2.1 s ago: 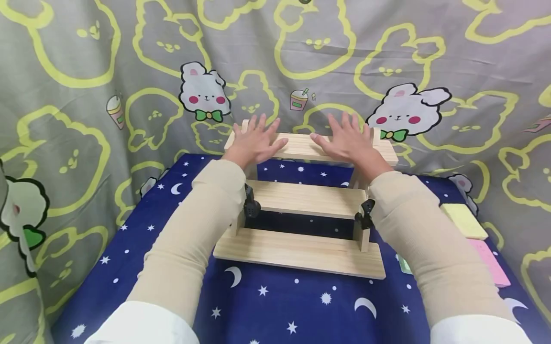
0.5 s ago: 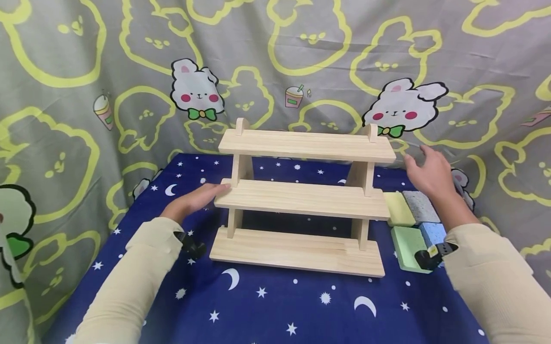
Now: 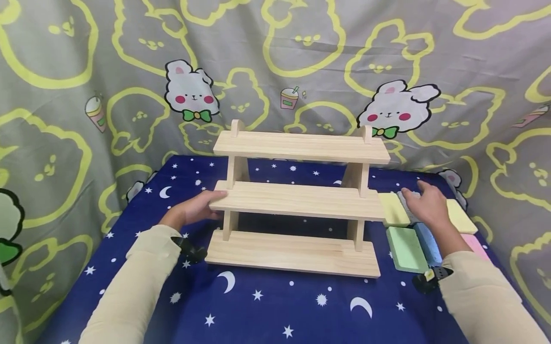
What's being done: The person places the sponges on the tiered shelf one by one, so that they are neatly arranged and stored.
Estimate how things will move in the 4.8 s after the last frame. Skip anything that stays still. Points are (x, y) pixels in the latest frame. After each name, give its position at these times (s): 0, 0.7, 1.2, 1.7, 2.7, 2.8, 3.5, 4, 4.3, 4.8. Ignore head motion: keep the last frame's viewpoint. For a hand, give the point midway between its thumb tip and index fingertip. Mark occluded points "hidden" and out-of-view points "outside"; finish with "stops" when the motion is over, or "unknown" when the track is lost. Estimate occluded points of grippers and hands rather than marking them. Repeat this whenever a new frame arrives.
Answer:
yellow sponge: (393, 208) (393, 208) (393, 208) (393, 208) (391, 201) (391, 200) (410, 189) (423, 168) (419, 155) (391, 141)
right hand: (417, 184) (403, 215) (398, 222) (394, 218) (395, 212) (395, 210) (417, 198) (438, 174) (438, 161) (410, 143)

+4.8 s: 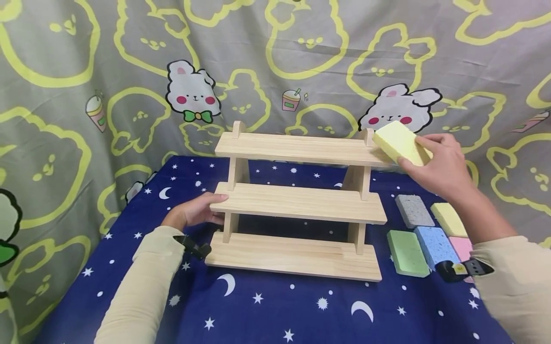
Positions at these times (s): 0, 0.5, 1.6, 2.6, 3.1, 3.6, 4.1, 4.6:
yellow sponge: (401, 145) (338, 145) (291, 143) (270, 141) stops
right hand: (413, 147) (348, 148) (297, 144) (277, 142) (275, 140) (277, 141) (295, 138) (316, 145)

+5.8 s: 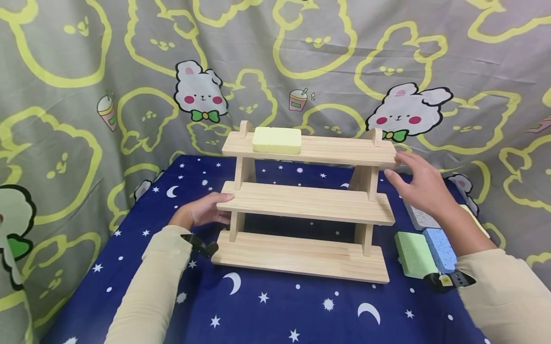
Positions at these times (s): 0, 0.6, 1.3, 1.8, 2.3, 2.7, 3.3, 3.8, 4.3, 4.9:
green sponge: (416, 254) (416, 254) (416, 254) (416, 254) (416, 254) (415, 253) (416, 253) (418, 250) (446, 226) (454, 183)
right hand: (394, 163) (417, 193) (426, 241) (429, 250) (425, 253) (422, 256) (420, 257) (425, 252) (449, 230) (456, 181)

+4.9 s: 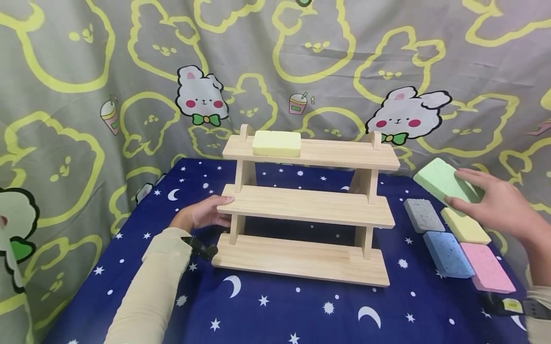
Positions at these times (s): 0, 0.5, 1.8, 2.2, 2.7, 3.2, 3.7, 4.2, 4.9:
green sponge: (447, 184) (424, 170) (360, 155) (353, 152) (348, 150) (344, 148) (341, 147) (341, 147) (346, 147)
right hand: (455, 184) (428, 169) (363, 154) (354, 153) (349, 151) (341, 148) (339, 148) (339, 148) (359, 141)

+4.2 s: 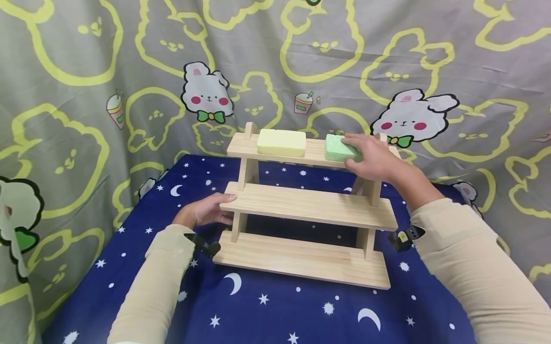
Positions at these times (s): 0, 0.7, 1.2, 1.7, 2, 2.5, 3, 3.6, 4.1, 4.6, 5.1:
right hand: (345, 148) (366, 142) (403, 144) (432, 163) (443, 174) (443, 194) (441, 216) (437, 230) (435, 231) (439, 228) (444, 226)

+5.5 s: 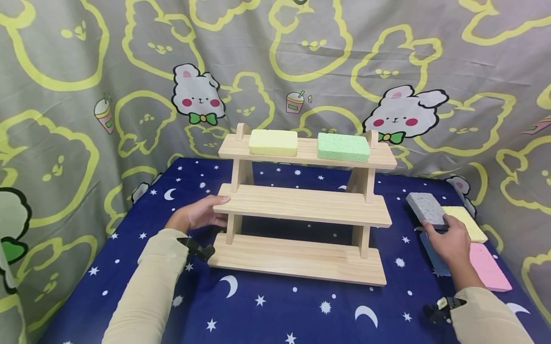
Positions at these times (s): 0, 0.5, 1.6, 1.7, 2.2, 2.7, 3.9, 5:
gray sponge: (427, 209) (425, 210) (420, 212) (418, 212) (399, 210) (390, 209) (336, 208) (298, 202)
right hand: (441, 220) (440, 220) (440, 225) (438, 225) (420, 223) (409, 223) (355, 217) (315, 206)

